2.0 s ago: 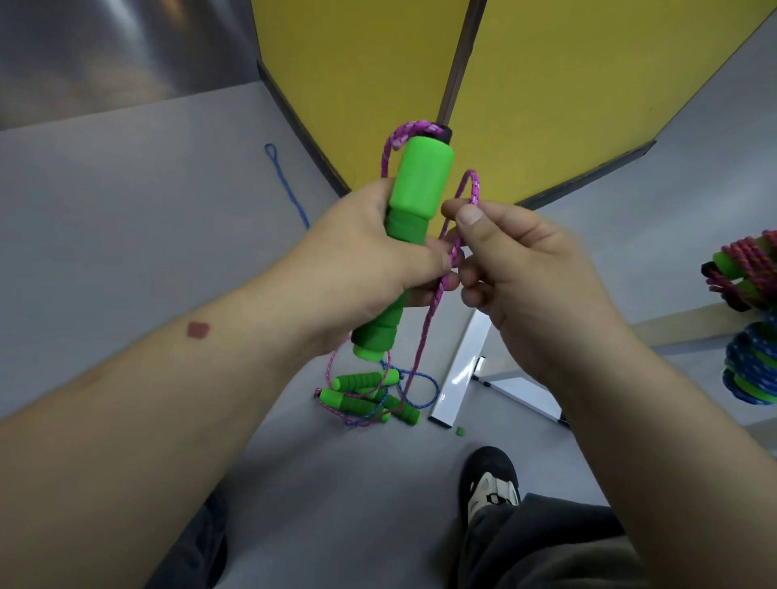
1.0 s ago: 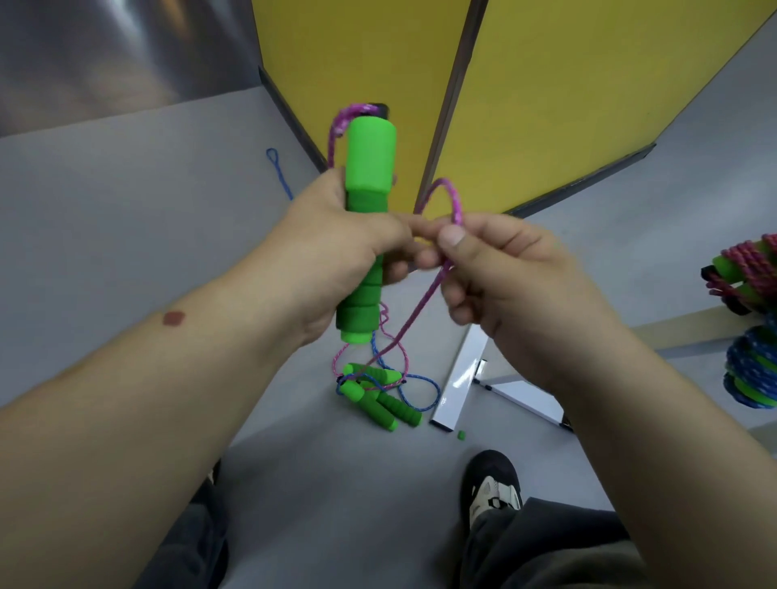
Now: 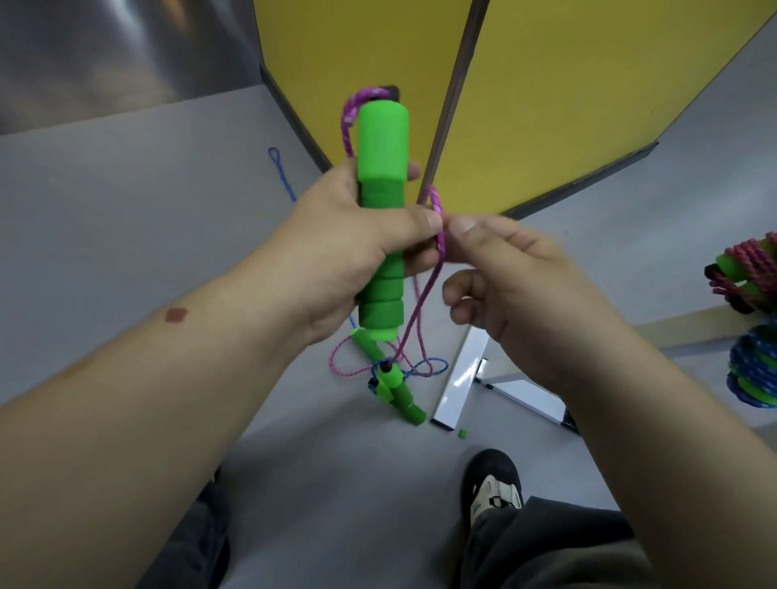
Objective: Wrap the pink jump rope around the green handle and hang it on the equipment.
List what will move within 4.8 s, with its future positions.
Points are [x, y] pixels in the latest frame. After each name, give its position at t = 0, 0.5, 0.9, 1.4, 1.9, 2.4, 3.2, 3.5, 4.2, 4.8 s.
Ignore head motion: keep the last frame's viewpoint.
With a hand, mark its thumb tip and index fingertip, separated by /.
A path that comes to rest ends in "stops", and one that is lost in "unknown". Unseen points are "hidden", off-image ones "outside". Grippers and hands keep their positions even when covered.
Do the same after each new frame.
pink jump rope with green handles: [382, 204] [404, 223] [370, 188] [369, 168] [392, 195] [370, 173] [425, 236] [421, 229] [443, 257] [448, 277]
blue jump rope with green handles: [388, 376] [375, 377] [379, 373] [380, 367] [377, 363] [385, 370] [391, 345] [403, 352] [370, 383] [370, 383]
left hand: [436, 222]/[422, 176] [452, 247]/[440, 200] [435, 220]/[408, 157] [440, 173]/[412, 131] [444, 219]/[431, 170] [436, 183]/[410, 144] [441, 246]/[430, 202] [423, 232]/[419, 194] [473, 275]/[476, 223] [476, 296]/[488, 269]
right hand: [453, 229]/[432, 238] [487, 202]/[464, 193] [465, 220]/[439, 213] [433, 256]/[417, 259] [469, 215]/[449, 203] [439, 246]/[422, 252] [473, 208]/[461, 218] [488, 204]/[473, 219] [509, 188]/[501, 197] [526, 183]/[513, 196]

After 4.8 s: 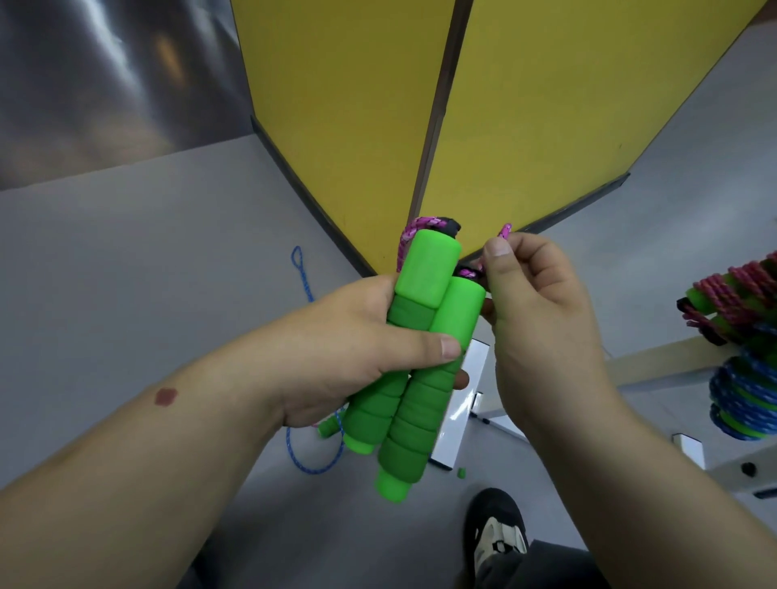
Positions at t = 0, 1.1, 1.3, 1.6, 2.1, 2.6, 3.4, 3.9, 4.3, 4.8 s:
pink jump rope with green handles: [427, 330] [395, 380] [388, 371] [386, 364] [429, 322] [411, 293] [376, 249] [408, 368] [415, 318] [372, 270]
left hand: [452, 351]/[464, 322] [409, 406]/[418, 381] [395, 403]/[410, 376] [400, 397]/[413, 359] [450, 365]/[430, 267] [439, 328]/[397, 327] [412, 252]/[383, 300] [362, 391]/[387, 378] [412, 368]/[434, 358] [366, 303]/[367, 286]
right hand: [494, 240]/[484, 252] [414, 286]/[407, 316] [411, 290]/[415, 322] [409, 281]/[419, 314] [475, 233]/[473, 290] [504, 223]/[470, 279] [418, 300]/[424, 331] [441, 301]/[460, 335] [449, 306]/[478, 311] [451, 277]/[430, 308]

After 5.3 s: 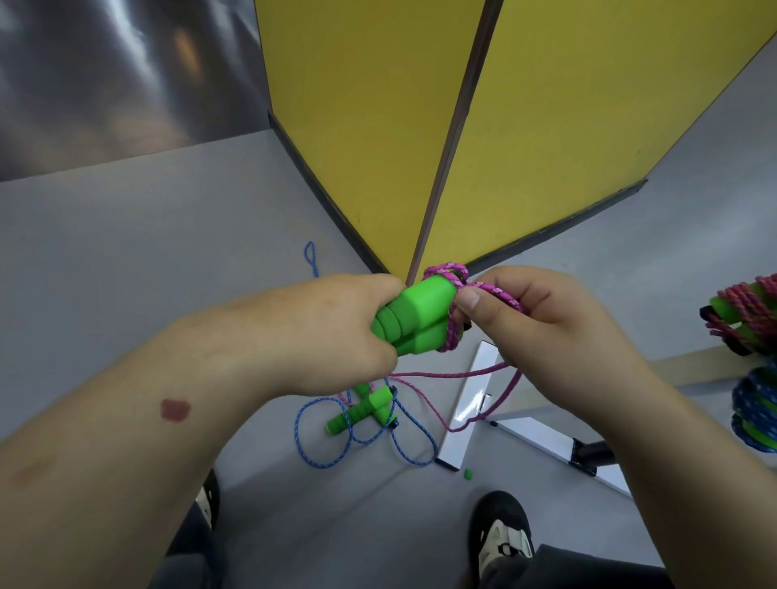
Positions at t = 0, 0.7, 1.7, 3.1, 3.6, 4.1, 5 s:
pink jump rope with green handles: [415, 316] [446, 375] [400, 274] [408, 248] [409, 291] [432, 363] [412, 251]
left hand: [379, 348]/[383, 335] [399, 426]/[440, 402] [375, 309]/[394, 295] [390, 277]/[394, 227] [375, 302]/[404, 264] [377, 368]/[420, 320] [382, 266]/[375, 221]
right hand: [462, 290]/[462, 325] [486, 275]/[496, 312] [469, 284]/[444, 310] [454, 296]/[438, 331] [453, 308]/[449, 329] [464, 298]/[470, 306] [447, 296]/[429, 324]

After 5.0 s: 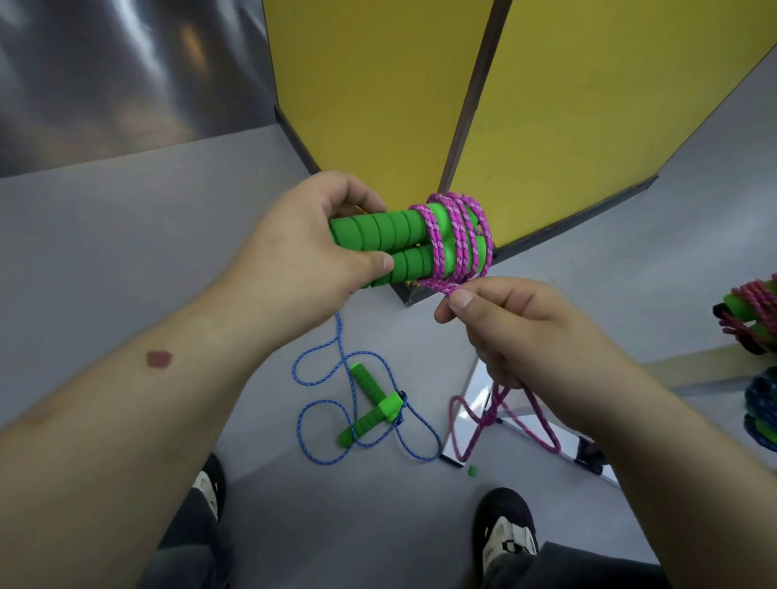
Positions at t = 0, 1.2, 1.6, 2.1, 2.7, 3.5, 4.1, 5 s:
pink jump rope with green handles: [421, 244] [465, 360] [454, 238] [419, 293] [448, 379] [436, 231] [435, 301] [447, 329]
left hand: [391, 260]/[385, 214] [381, 351]/[429, 281] [405, 249]/[406, 199] [398, 297]/[395, 260] [410, 362]/[441, 308] [416, 242]/[370, 208] [428, 296]/[433, 248] [435, 306]/[465, 271]
right hand: [457, 290]/[438, 319] [460, 289]/[468, 318] [450, 284]/[430, 310] [442, 333]/[436, 348] [473, 274]/[462, 289] [428, 324]/[420, 347] [450, 300]/[439, 285] [483, 264]/[482, 251]

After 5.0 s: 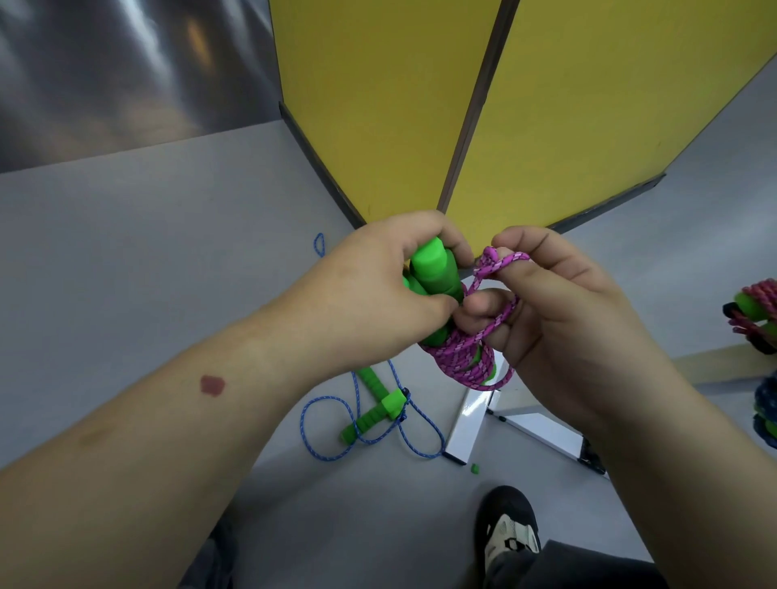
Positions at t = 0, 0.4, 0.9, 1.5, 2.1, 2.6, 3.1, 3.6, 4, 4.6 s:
pink jump rope with green handles: [454, 325] [455, 319] [451, 338] [463, 363] [443, 346] [447, 342] [441, 300] [448, 322] [431, 306] [427, 295]
left hand: [442, 302]/[474, 267] [460, 286]/[472, 249] [474, 289]/[462, 276] [477, 310]/[475, 280] [462, 279]/[451, 272] [475, 282]/[465, 281] [453, 239]/[449, 246] [472, 261]/[464, 261] [442, 242]/[440, 249] [443, 249]/[445, 251]
right hand: [491, 260]/[491, 246] [499, 263]/[499, 238] [489, 273]/[503, 244] [481, 280]/[469, 252] [469, 278]/[473, 268] [512, 246]/[513, 256] [521, 241]/[544, 259] [490, 282]/[477, 263] [472, 273]/[460, 294] [510, 234]/[502, 264]

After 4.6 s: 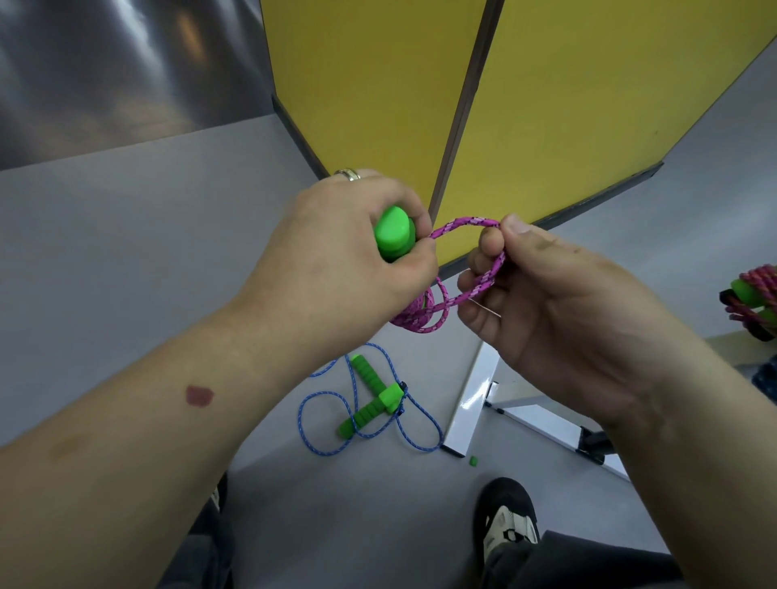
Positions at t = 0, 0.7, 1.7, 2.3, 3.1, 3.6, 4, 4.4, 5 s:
pink jump rope with green handles: [415, 285] [432, 289] [435, 282] [439, 276] [431, 309] [444, 327] [412, 345] [389, 341] [426, 301]
left hand: [431, 238]/[433, 240] [464, 233]/[453, 248] [481, 300]/[460, 292] [464, 300]/[443, 292] [451, 274]/[452, 226] [471, 277]/[444, 201] [465, 289]/[480, 226] [447, 296]/[469, 258] [427, 302]/[449, 227]
right hand: [499, 221]/[491, 251] [500, 235]/[486, 229] [511, 231]/[517, 222] [510, 232]/[513, 219] [466, 248]/[471, 175] [495, 237]/[501, 154] [467, 266]/[479, 148] [491, 228]/[474, 216] [470, 261]/[475, 234]

